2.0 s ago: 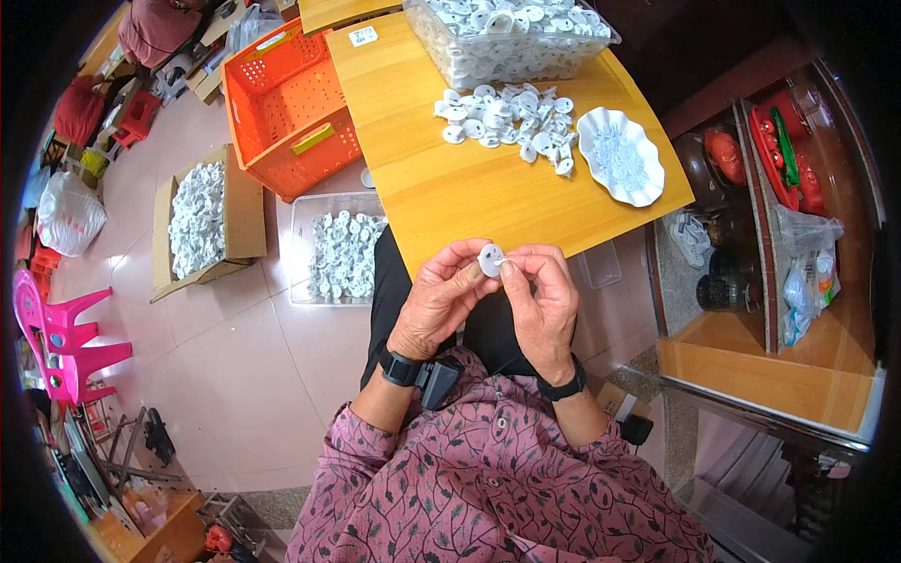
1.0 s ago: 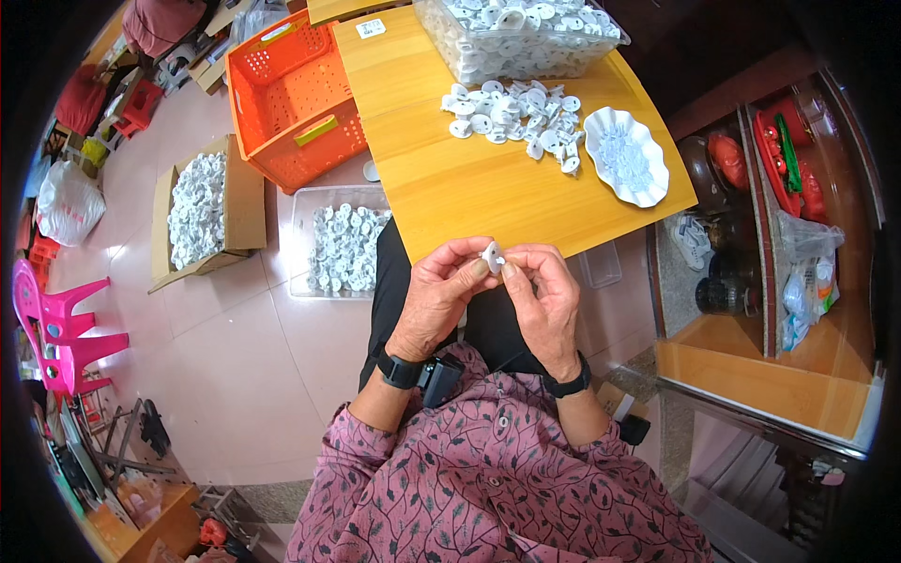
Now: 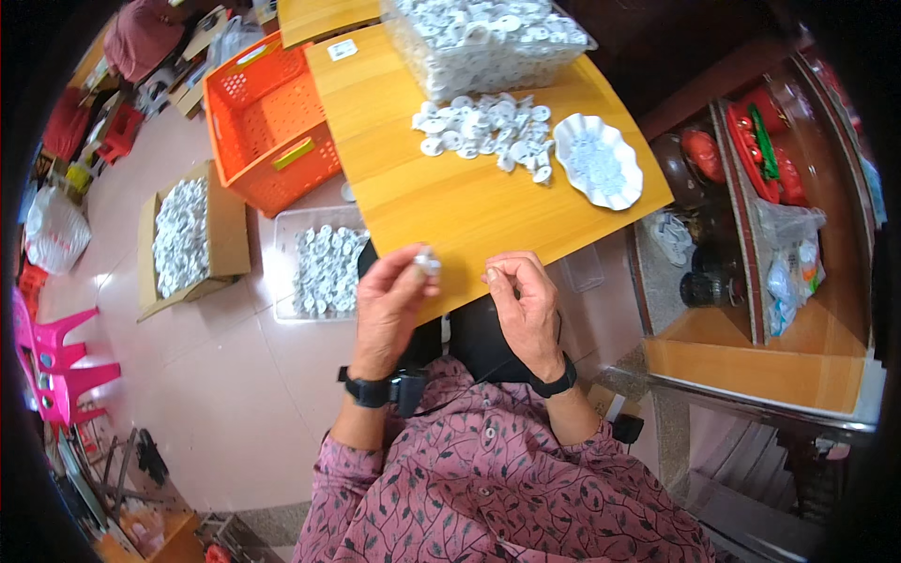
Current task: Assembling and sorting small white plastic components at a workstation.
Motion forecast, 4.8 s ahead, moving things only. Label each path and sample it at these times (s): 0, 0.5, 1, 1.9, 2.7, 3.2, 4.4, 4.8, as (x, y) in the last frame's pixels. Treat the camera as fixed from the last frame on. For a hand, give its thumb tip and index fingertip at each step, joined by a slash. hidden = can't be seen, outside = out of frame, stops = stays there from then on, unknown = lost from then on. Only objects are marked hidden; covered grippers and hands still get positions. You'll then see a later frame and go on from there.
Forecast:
left hand: (415, 268)/(419, 247) (290, 279)/(292, 274) (315, 265)/(316, 259) (337, 264)/(341, 258) (341, 267)/(345, 263) (342, 269)/(346, 263) (350, 268)/(355, 263) (354, 269)/(357, 262)
right hand: (499, 271)/(500, 268) (595, 207)/(590, 189) (587, 192)/(579, 170) (601, 196)/(591, 179) (589, 211)/(578, 196) (571, 205)/(560, 182) (572, 230)/(563, 223) (586, 238)/(577, 226)

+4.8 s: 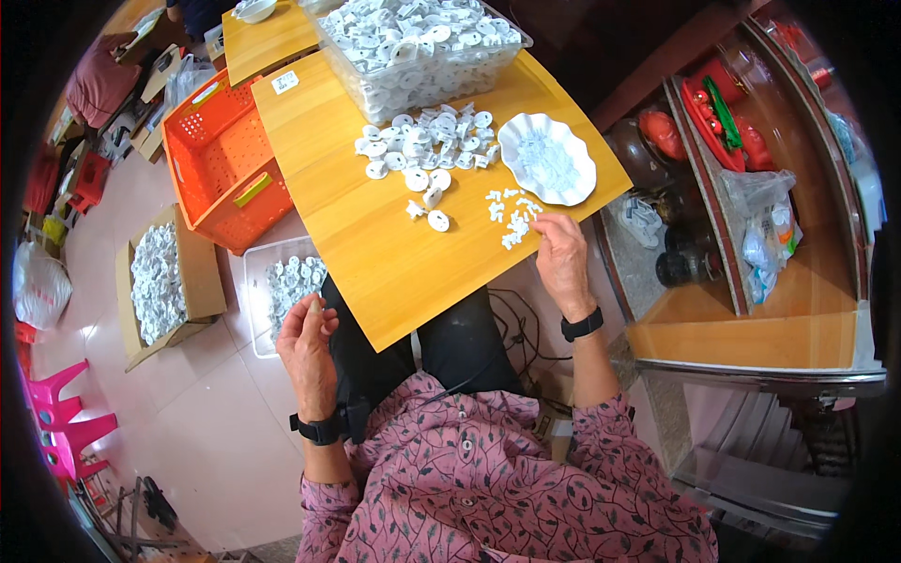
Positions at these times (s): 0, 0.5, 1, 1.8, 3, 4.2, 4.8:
white round plastic disc: (438, 220) (438, 220) (438, 220) (439, 221) (424, 295) stops
left hand: (313, 302)/(316, 294) (324, 304)/(328, 296) (331, 303)/(336, 296) (354, 306)/(358, 298) (414, 296)/(423, 279) (414, 295)/(422, 280) unknown
right hand: (541, 237)/(530, 227) (540, 245)/(531, 229) (537, 253)/(527, 239) (454, 232)/(452, 211) (522, 270)/(516, 249) (522, 275)/(517, 254) (505, 284)/(503, 273)

